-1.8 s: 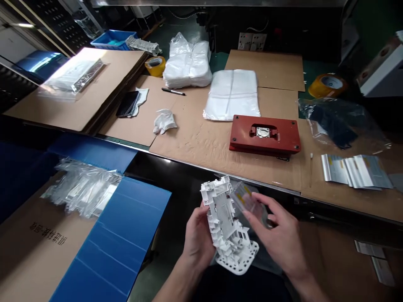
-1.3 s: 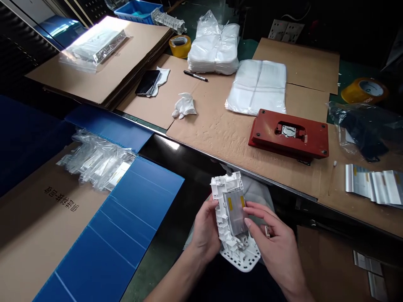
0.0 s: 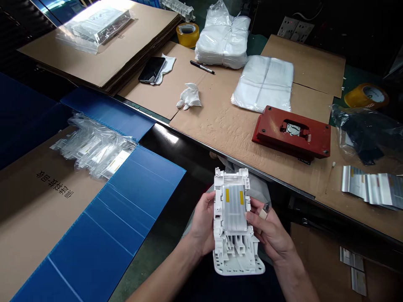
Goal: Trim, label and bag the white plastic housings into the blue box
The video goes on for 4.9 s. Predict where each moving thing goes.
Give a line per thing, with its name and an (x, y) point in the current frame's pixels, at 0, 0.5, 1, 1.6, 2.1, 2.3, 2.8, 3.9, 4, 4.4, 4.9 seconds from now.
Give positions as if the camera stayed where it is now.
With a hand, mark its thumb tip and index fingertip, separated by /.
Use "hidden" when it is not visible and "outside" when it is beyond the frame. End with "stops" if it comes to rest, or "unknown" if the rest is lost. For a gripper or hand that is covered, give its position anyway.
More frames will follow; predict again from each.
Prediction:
white plastic housing: (234, 221) (236, 221) (238, 224) (225, 257) (226, 261) (228, 261) (225, 257) (220, 250) stops
silver label with yellow tabs: (235, 208) (236, 209) (238, 210) (226, 242) (227, 252) (229, 253) (226, 249) (221, 243) (219, 243) (221, 244) (220, 237)
beige utility knife: (264, 211) (263, 213) (267, 215) (254, 247) (254, 269) (254, 271) (251, 266) (244, 262) (241, 259) (245, 262) hidden
left hand: (220, 193)/(239, 193) (222, 193)/(237, 192) (225, 194)/(239, 195) (239, 261)/(213, 208) (240, 281)/(224, 228) (240, 280)/(228, 236) (238, 275)/(222, 229) (234, 266)/(220, 226) (234, 265)/(221, 226) (237, 265)/(222, 226) (236, 263)/(222, 222)
right hand: (245, 215)/(236, 198) (246, 215)/(235, 202) (249, 218)/(239, 202) (235, 248)/(226, 232) (232, 267)/(226, 240) (232, 269)/(229, 244) (230, 262)/(226, 239) (224, 259)/(222, 238) (224, 258)/(222, 235) (225, 256)/(224, 235) (232, 240)/(228, 216)

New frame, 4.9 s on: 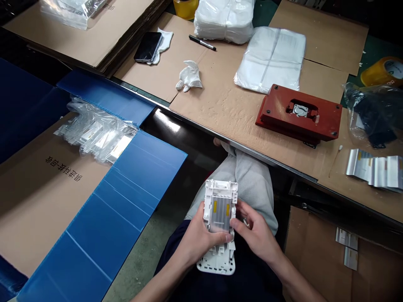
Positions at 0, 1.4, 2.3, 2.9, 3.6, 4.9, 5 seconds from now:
white plastic housing: (219, 225) (232, 184) (236, 187) (242, 193) (232, 188) (231, 184) (231, 184)
silver label with yellow tabs: (220, 214) (230, 181) hidden hidden (233, 180) hidden hidden
black square fan sticker: hidden hidden (300, 151) (259, 173) (236, 189) (235, 182) (235, 182)
beige utility knife: hidden hidden (320, 171) (280, 187) (276, 212) (260, 207) (259, 207)
left hand: (234, 235)/(222, 201) (245, 177)/(229, 166) (250, 193)/(239, 177) (252, 202)/(248, 182) (241, 178)/(230, 163) (237, 185)/(231, 179) (237, 185)/(231, 180)
right hand: (232, 217)/(228, 196) (317, 150)/(312, 142) (304, 160)/(300, 154) (260, 179)/(258, 176) (250, 200)/(245, 186) (249, 188)/(245, 199) (248, 187)/(245, 198)

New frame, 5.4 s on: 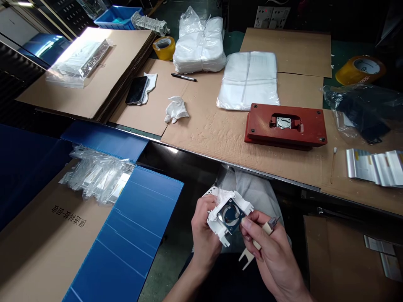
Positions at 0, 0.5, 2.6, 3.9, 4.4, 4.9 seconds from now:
white plastic housing: (228, 216) (228, 216) (308, 207) (331, 83) (313, 79) (311, 80)
beige utility knife: (258, 241) (258, 240) (356, 256) hidden hidden hidden
left hand: (231, 218)/(227, 213) (229, 218)/(227, 213) (343, 205)/(307, 180) unknown
right hand: (243, 219)/(243, 230) (241, 218)/(241, 228) (361, 271)/(326, 218) (391, 81)/(381, 29) (341, 99)/(312, 49) (330, 98)/(304, 55)

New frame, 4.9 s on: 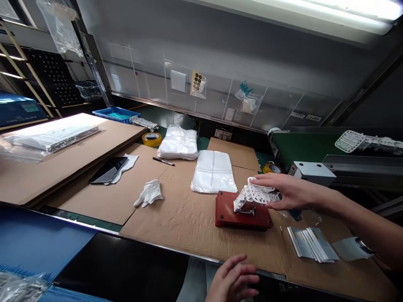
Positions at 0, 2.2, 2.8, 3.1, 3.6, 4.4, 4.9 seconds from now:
white plastic housing: (256, 195) outside outside outside outside outside outside
beige utility knife: hidden (204, 233) outside outside outside outside (253, 294)
clear plastic bag: hidden (191, 216) (213, 273) (218, 266) outside outside (225, 298)
left hand: (239, 261)/(245, 256) outside/(168, 298) outside outside outside outside outside/(182, 289)
right hand: (268, 207)/(249, 182) (183, 244)/(188, 240) (230, 300)/outside outside outside (242, 292)/outside (234, 285)/(230, 279)

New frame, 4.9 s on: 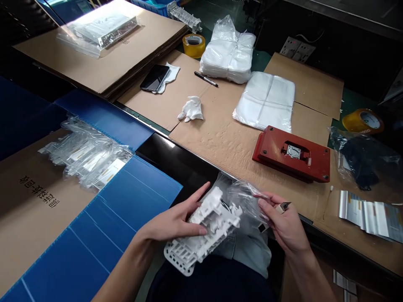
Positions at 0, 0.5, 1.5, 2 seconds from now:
white plastic housing: (203, 231) (208, 230) (210, 218) (212, 220)
beige utility knife: (276, 215) (257, 237) (236, 258) (234, 254)
clear plastic bag: (246, 206) (261, 212) (228, 197) (221, 206)
left hand: (209, 230)/(210, 185) (225, 223)/(226, 200) (201, 195)/(205, 193) (200, 194)/(200, 197)
right hand: (258, 202)/(253, 196) (241, 230)/(237, 236) (219, 267)/(211, 255) (223, 245)/(217, 246)

